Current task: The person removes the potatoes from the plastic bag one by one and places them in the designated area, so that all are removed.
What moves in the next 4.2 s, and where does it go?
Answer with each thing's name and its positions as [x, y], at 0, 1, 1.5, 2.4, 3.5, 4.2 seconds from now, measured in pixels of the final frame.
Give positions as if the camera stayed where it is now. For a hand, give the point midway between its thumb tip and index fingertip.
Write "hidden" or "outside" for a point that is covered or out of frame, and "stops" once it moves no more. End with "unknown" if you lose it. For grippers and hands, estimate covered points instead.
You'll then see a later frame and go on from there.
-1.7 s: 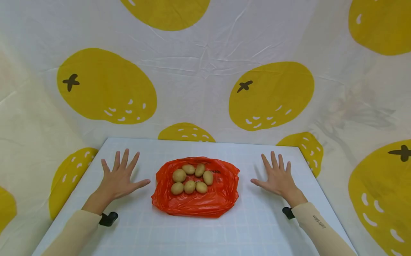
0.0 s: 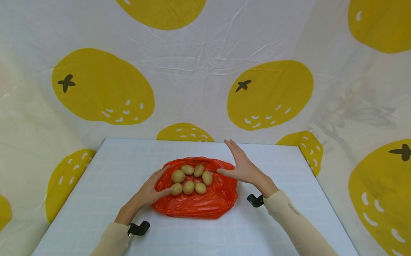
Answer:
oval yellow potato: [198, 170] [198, 170] [198, 170] [199, 171] [199, 171] [209, 164]
right hand: [221, 156] [195, 167] [196, 169] [196, 170] [195, 172] [207, 165]

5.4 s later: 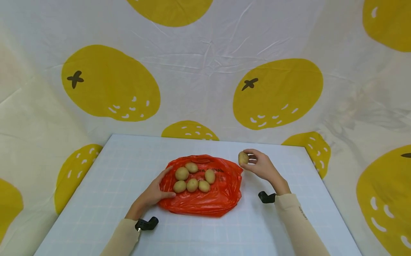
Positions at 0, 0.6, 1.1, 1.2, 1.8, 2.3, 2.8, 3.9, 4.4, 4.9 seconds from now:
oval yellow potato: [243, 159] [246, 165] stops
right hand: [242, 159] [246, 165] [245, 168] [245, 169] [244, 168] [245, 167] [244, 162] [216, 157] [203, 166] [205, 173]

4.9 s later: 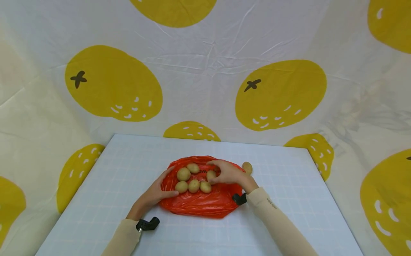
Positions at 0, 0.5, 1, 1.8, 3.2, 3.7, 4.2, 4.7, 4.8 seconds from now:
oval yellow potato: [211, 177] [211, 177] [212, 177] [211, 177] [213, 174] [214, 172] [219, 166] [232, 159] [235, 159]
right hand: [206, 174] [208, 177] [208, 178] [209, 178] [211, 176] [212, 174] [218, 168] [231, 160] [234, 160]

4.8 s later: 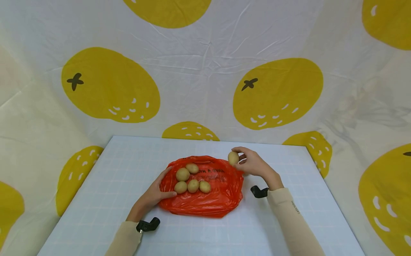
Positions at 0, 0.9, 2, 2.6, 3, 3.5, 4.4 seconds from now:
oval yellow potato: [233, 159] [251, 164] [256, 168] stops
right hand: [232, 160] [251, 165] [256, 170] [256, 171] [255, 170] [255, 170] [258, 167]

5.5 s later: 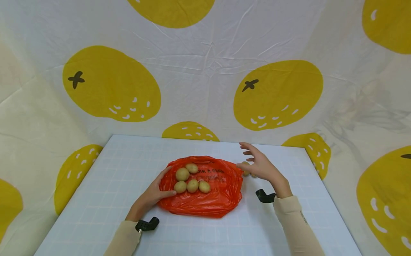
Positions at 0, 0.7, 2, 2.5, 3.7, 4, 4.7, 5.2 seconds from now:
roundish yellow potato: [192, 186] [192, 186] [192, 186] [193, 186] [197, 177] [199, 173] [209, 165] [219, 160]
right hand: [237, 155] [210, 161] [191, 184] [192, 187] [196, 177] [200, 174] [210, 166] [220, 161]

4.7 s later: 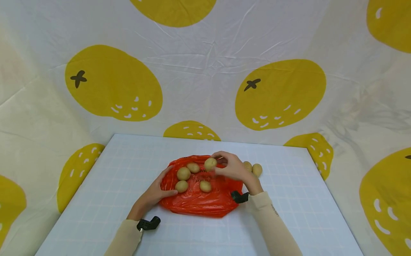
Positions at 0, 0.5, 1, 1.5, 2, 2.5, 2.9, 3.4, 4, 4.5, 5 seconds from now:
roundish yellow potato: [211, 164] [221, 160] [232, 159] [243, 161] [254, 165] [262, 167] [265, 167] [268, 168] [270, 170] stops
right hand: [211, 166] [221, 161] [234, 160] [244, 161] [256, 166] [264, 168] [268, 168] [271, 168] [272, 170] stops

